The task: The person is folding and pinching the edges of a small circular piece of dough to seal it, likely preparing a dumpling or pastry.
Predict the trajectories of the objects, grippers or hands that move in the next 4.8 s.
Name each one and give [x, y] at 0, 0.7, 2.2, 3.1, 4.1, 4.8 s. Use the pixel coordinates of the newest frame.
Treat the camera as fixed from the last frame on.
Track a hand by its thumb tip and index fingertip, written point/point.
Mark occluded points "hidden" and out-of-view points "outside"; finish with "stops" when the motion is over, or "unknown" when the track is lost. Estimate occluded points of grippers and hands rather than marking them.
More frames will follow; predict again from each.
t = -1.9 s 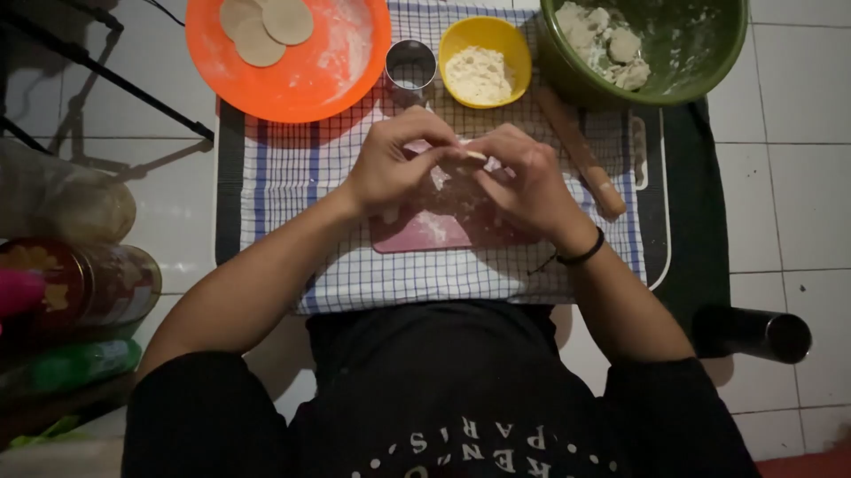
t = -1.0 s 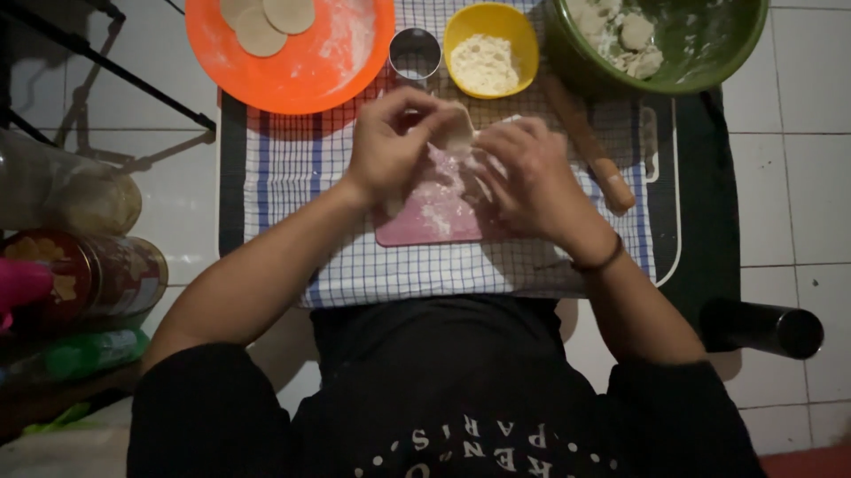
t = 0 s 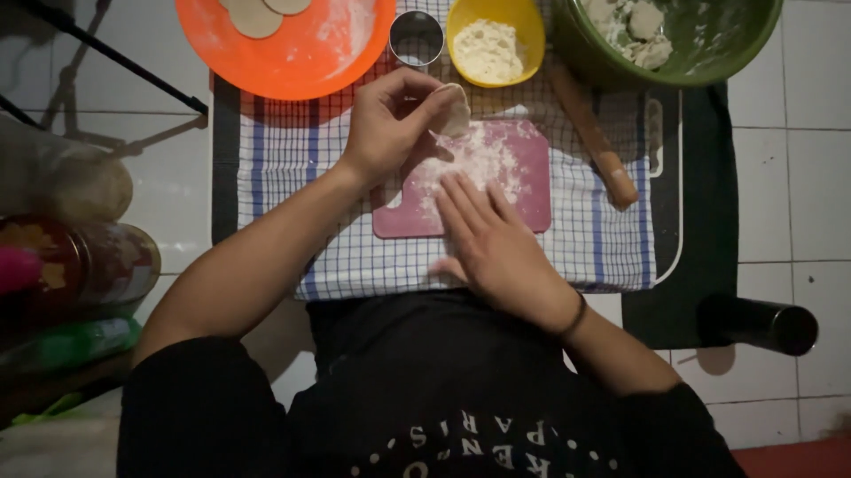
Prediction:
small round dough wrapper: [449, 110] [472, 148] [472, 124] [477, 126] [482, 112] [481, 117]
left hand: [454, 97]/[450, 92] [473, 131]/[463, 129] [471, 117]/[472, 68] [470, 111]/[470, 94] [473, 109]/[464, 101] [482, 110]/[478, 101]
right hand: [426, 269]/[435, 191] [464, 182]/[475, 139] [470, 124]/[471, 125] [473, 122]/[474, 121] [467, 120]/[475, 129] [466, 124]/[478, 135]

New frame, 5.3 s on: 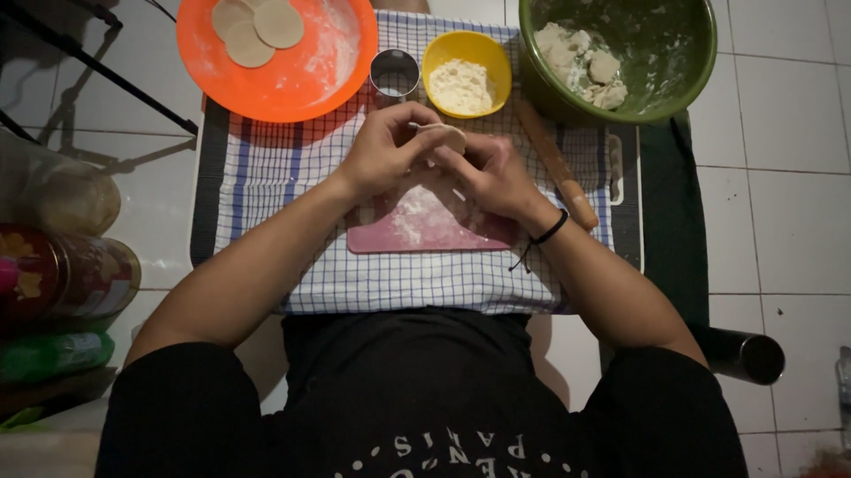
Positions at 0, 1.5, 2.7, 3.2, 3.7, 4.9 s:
small round dough wrapper: [440, 139] [448, 161] [439, 149] [439, 150] [447, 155] [439, 148]
left hand: [447, 129]/[448, 124] [451, 165]/[450, 150] [451, 136]/[451, 130] [446, 135]/[445, 128] [452, 148]/[449, 140] [451, 142]/[454, 140]
right hand: [431, 150]/[444, 169] [437, 173]/[455, 188] [435, 166]/[455, 184] [423, 160]/[450, 181] [437, 169]/[466, 195] [444, 151]/[461, 187]

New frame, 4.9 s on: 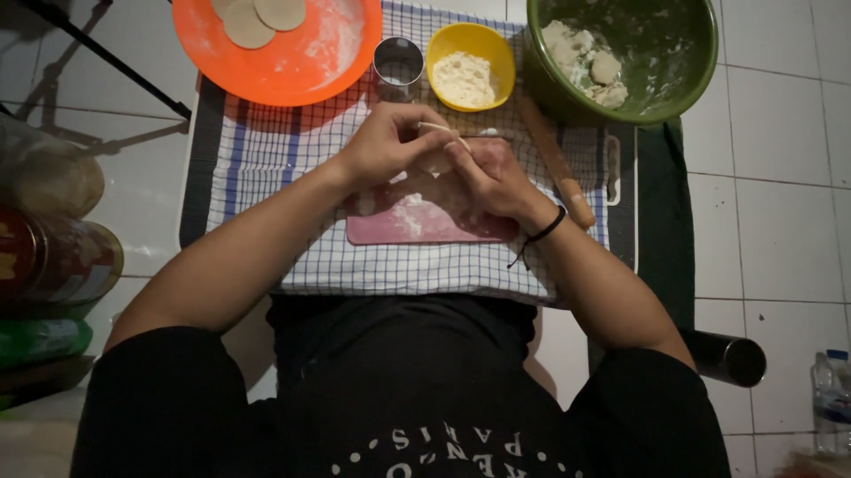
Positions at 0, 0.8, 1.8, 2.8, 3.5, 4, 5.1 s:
right hand: [448, 142]/[464, 180] [435, 156]/[457, 175] [441, 161]/[459, 179] [438, 154]/[461, 180] [441, 157]/[463, 181] [433, 156]/[456, 172] [431, 163]/[457, 181]

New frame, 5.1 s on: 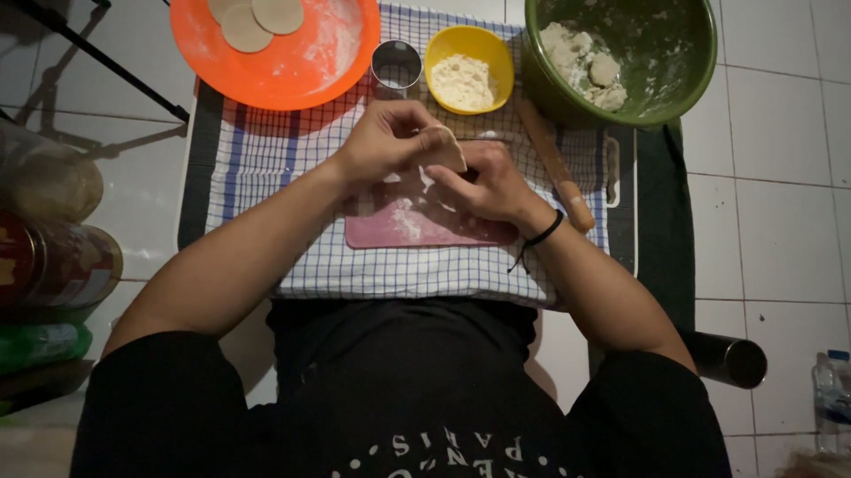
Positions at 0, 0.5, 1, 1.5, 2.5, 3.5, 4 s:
left hand: [449, 133]/[443, 135] [448, 132]/[442, 139] [452, 133]/[446, 138] [451, 128]/[449, 129] [446, 136]/[454, 123] [450, 137]/[446, 137] [450, 131]/[459, 113]
right hand: [429, 167]/[455, 185] [436, 165]/[458, 186] [435, 160]/[459, 187] [441, 152]/[463, 181] [431, 153]/[450, 179] [432, 157]/[456, 186] [443, 143]/[461, 179]

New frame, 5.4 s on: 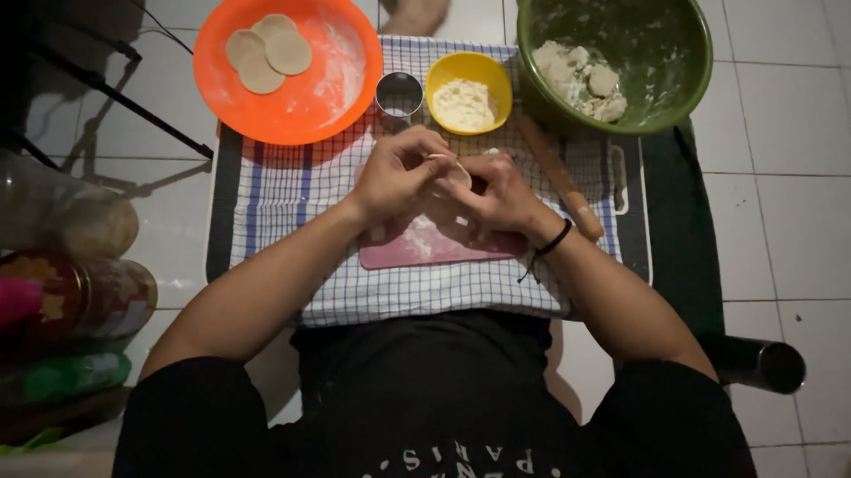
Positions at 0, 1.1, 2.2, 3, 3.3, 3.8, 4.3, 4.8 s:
small round dough wrapper: [449, 174] [448, 170] [459, 156] [458, 157] [455, 156] [452, 163] stops
left hand: [452, 160]/[454, 159] [460, 169]/[451, 163] [463, 147]/[458, 147] [450, 140]/[448, 144] [448, 141]/[445, 143] [455, 150]/[449, 151] [450, 142]/[445, 145] [456, 145]/[457, 138]
right hand: [440, 178]/[464, 196] [435, 186]/[460, 202] [446, 170]/[467, 188] [444, 167]/[461, 186] [440, 171]/[455, 182] [446, 174]/[466, 190] [450, 159]/[471, 187] [444, 177]/[464, 198]

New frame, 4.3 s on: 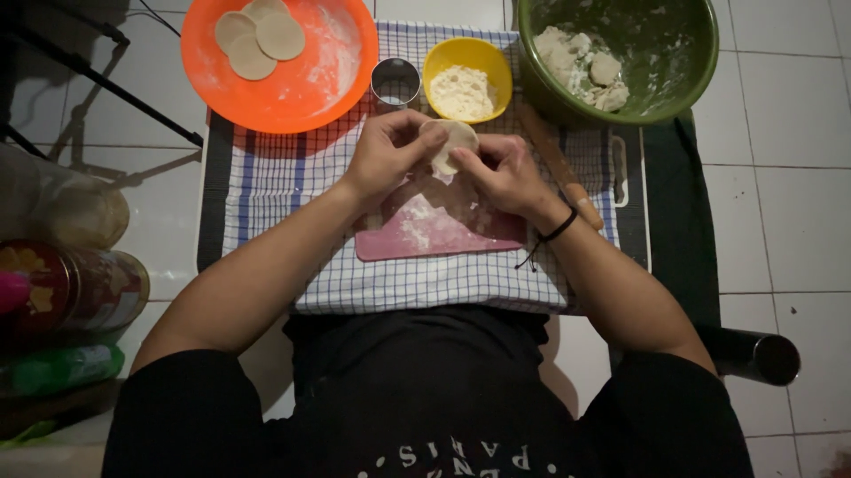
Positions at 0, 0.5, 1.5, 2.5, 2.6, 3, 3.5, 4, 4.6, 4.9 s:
small round dough wrapper: [449, 145] [445, 150] [444, 147] [451, 137] [450, 131] [448, 139] [447, 147] [449, 163] [442, 170] [447, 172]
left hand: [449, 129]/[444, 132] [455, 133]/[456, 126] [446, 128]/[443, 126] [444, 151]/[454, 101] [486, 194]/[512, 120] [720, 357]/[727, 358] [664, 244]/[674, 216] [449, 148]/[452, 128] [450, 150]/[450, 148] [450, 150]/[450, 152]
right hand: [449, 147]/[470, 176] [443, 166]/[463, 187] [439, 168]/[467, 184] [451, 153]/[469, 177] [451, 163]/[470, 179] [450, 153]/[465, 175] [448, 161]/[457, 181] [450, 166]/[442, 182] [453, 156]/[468, 190] [445, 163]/[464, 191]

